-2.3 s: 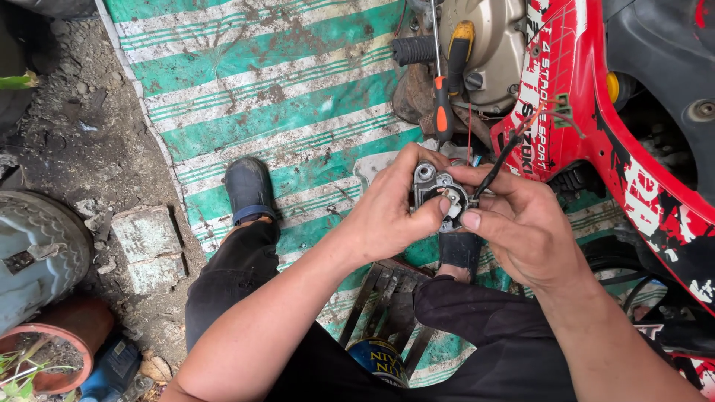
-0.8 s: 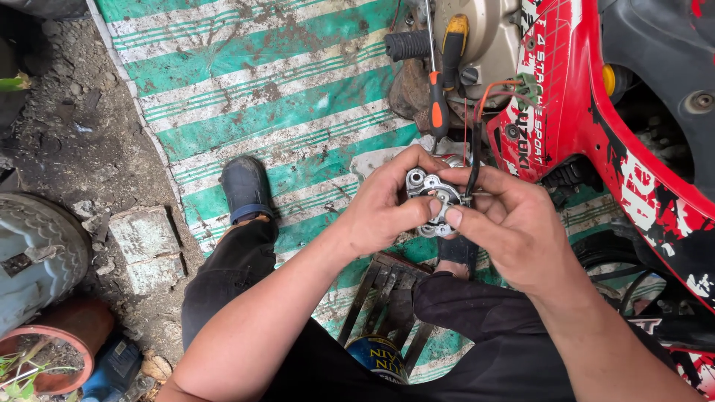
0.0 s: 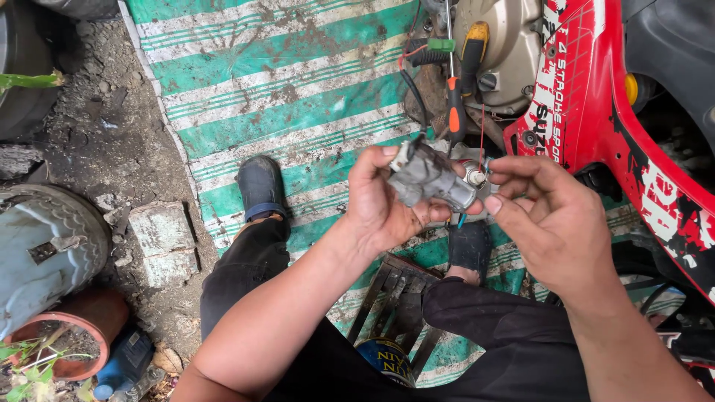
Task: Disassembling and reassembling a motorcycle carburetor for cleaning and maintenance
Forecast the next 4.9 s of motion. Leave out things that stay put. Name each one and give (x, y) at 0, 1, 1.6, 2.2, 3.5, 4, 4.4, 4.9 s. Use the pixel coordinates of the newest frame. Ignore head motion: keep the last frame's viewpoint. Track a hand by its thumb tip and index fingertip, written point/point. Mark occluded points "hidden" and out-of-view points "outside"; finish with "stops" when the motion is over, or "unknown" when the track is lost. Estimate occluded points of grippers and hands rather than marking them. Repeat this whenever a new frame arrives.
grey metal ignition switch with wire: (430, 179) (409, 166) (450, 182) (440, 181) (383, 117) (384, 120) (381, 119) (389, 113)
left hand: (393, 148)/(450, 156) (364, 143)/(418, 137) (439, 179)/(447, 162) (429, 167)/(438, 158) (343, 95)/(379, 90) (345, 96)/(380, 93) (345, 93)/(381, 91) (354, 86)/(390, 90)
right hand: (494, 209)/(494, 171) (504, 209)/(505, 174) (466, 219)/(469, 156) (448, 203)/(466, 152) (466, 203)/(470, 194) (444, 215)/(450, 207) (465, 216)/(474, 211) (465, 216)/(472, 211)

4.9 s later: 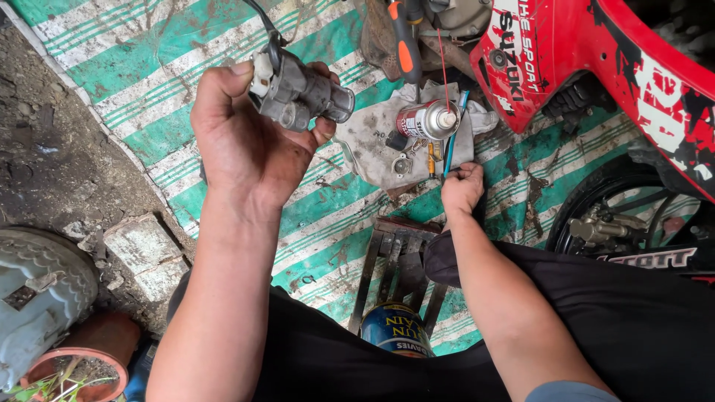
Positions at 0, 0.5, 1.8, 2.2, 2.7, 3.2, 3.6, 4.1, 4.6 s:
grey metal ignition switch with wire: (298, 90) (296, 96) (287, 117) (264, 132) (302, 156) (352, 161) (423, 164) (436, 184) (462, 258)
key with metal ring: (454, 174) (454, 172) (450, 184) (454, 221) (443, 196) (442, 181) hidden hidden hidden
left hand: (237, 66)/(290, 59) (238, 70)/(289, 64) (201, 96)/(276, 64) (201, 126)/(267, 89) (230, 136)/(300, 113) (284, 141)/(347, 123) (362, 170)/(389, 139) (382, 200)/(396, 155) (406, 326)/(404, 249)
right hand: (456, 173)/(463, 165) (449, 170)/(452, 164) (448, 194)/(439, 169) (493, 232)/(500, 212) (449, 199)/(459, 173) (439, 189)/(454, 151) (484, 165)/(477, 156) (474, 183)/(464, 170) (485, 178)/(471, 173)

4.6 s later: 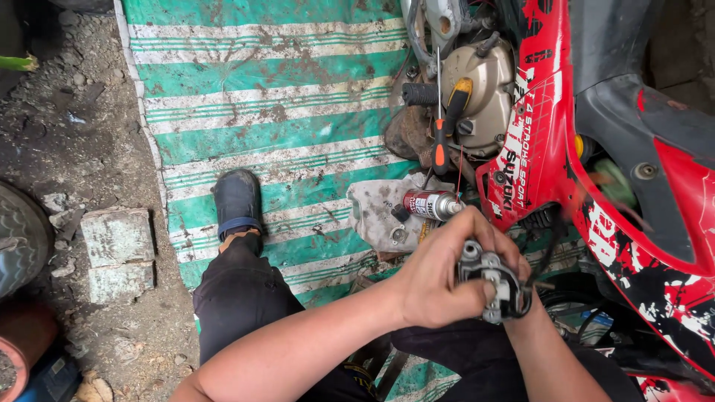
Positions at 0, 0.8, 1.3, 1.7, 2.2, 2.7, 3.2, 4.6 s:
grey metal ignition switch with wire: (492, 283) (481, 276) (442, 200) (444, 205) (449, 207) (447, 208) (463, 226) (464, 265)
left hand: (495, 295)/(493, 255) (476, 285)/(478, 248) (433, 178)/(446, 183) (426, 185)/(443, 187) (427, 189)/(461, 194) (426, 187)/(463, 192) (451, 202)/(472, 211) (456, 244)/(476, 237)
right hand: (491, 244)/(483, 239) (476, 245)/(462, 251) (469, 237)/(464, 254) (474, 240)/(453, 261) (475, 244)/(464, 245) (476, 244)/(461, 245) (488, 254)/(472, 265) (476, 288)/(457, 307)

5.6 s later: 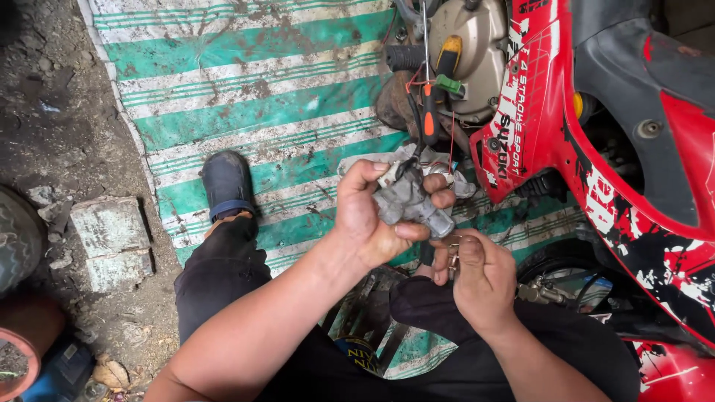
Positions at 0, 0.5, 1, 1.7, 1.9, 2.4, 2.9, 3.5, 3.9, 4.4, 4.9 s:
grey metal ignition switch with wire: (410, 198) (442, 194) (431, 169) (418, 175) (414, 176) (411, 181) (407, 182) (397, 171) (405, 167) (432, 181) (423, 176)
key with metal ring: (454, 250) (455, 244) (450, 236) (453, 227) (446, 229) (449, 231) (452, 222) (445, 213) (448, 215) (457, 225) (451, 227)
left hand: (381, 165)/(428, 174) (427, 177)/(435, 177) (412, 149)/(433, 151) (389, 146)/(436, 154) (390, 145)/(432, 152) (383, 147)/(420, 156) (379, 155)/(422, 166) (369, 144)/(414, 155) (377, 139)/(415, 148) (415, 165)/(441, 151) (405, 145)/(425, 139)
right hand: (465, 239)/(437, 247) (469, 213)/(441, 236) (465, 200)/(438, 217) (458, 212)/(441, 235) (454, 211)/(437, 231) (451, 220)/(433, 240) (459, 220)/(439, 240) (450, 209)/(429, 232) (453, 205)/(435, 219) (463, 203)/(459, 220) (459, 208)/(451, 224)

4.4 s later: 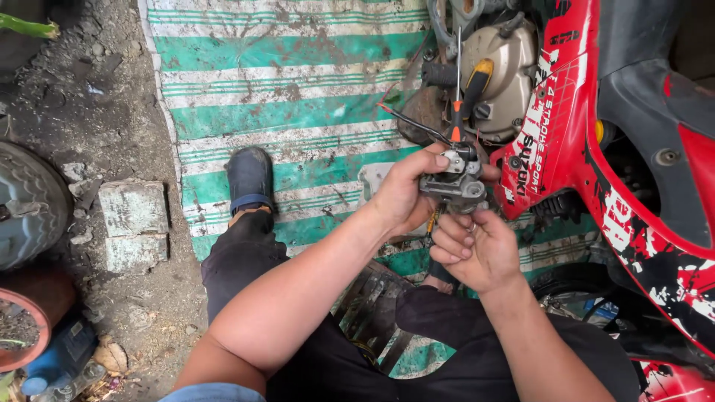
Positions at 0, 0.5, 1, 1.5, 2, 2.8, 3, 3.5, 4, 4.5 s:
grey metal ignition switch with wire: (456, 180) (446, 175) (441, 175) (444, 179) (453, 185) (476, 209) (488, 226) (501, 243) (503, 224) (482, 218)
left hand: (442, 164)/(466, 153) (433, 145)/(451, 142) (417, 145)/(452, 147) (416, 144)/(458, 148) (437, 162)/(451, 155) (476, 200)/(489, 189) (489, 219)/(504, 209) (503, 219)/(505, 231) (514, 223)/(500, 227) (513, 221)/(499, 229)
right hand: (478, 207)/(473, 222) (475, 210)/(467, 224) (476, 211)/(472, 229) (474, 214)/(466, 223) (463, 211)/(461, 209) (476, 219)/(477, 238) (474, 223)/(479, 240) (472, 230)/(480, 247) (454, 249)/(463, 262) (454, 247)/(469, 263)

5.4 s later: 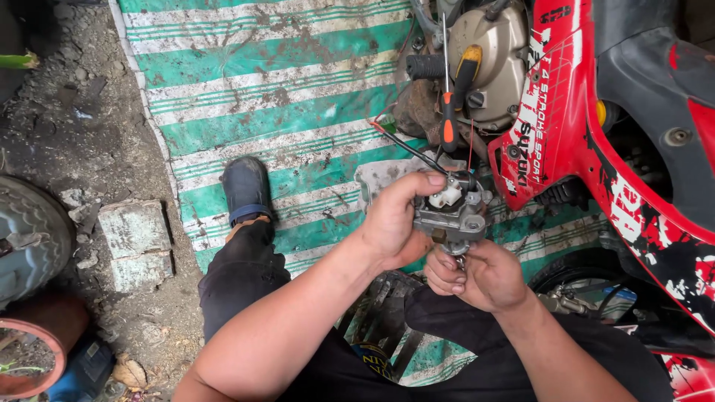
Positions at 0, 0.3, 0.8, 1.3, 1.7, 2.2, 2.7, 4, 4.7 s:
grey metal ignition switch with wire: (452, 210) (457, 213) (464, 219) (453, 211) (443, 206) (424, 184) (418, 188) (446, 188) (422, 184)
key with metal ring: (459, 259) (457, 257) (458, 257) (460, 250) (462, 245) (465, 237) (456, 247) (474, 245) (465, 248)
left hand: (435, 184)/(461, 170) (440, 191)/(459, 178) (455, 201)/(477, 177) (438, 191)/(467, 191) (422, 183)/(457, 177) (397, 155)/(442, 161) (381, 158)/(425, 161) (420, 168)/(455, 163) (389, 156)/(429, 160)
right hand: (471, 240)/(456, 262) (474, 244)/(451, 257) (478, 238)/(447, 253) (462, 246)/(454, 248) (464, 242)/(457, 237) (475, 241)/(454, 231) (468, 229)/(447, 246) (479, 223)/(467, 245) (474, 223)/(455, 251)

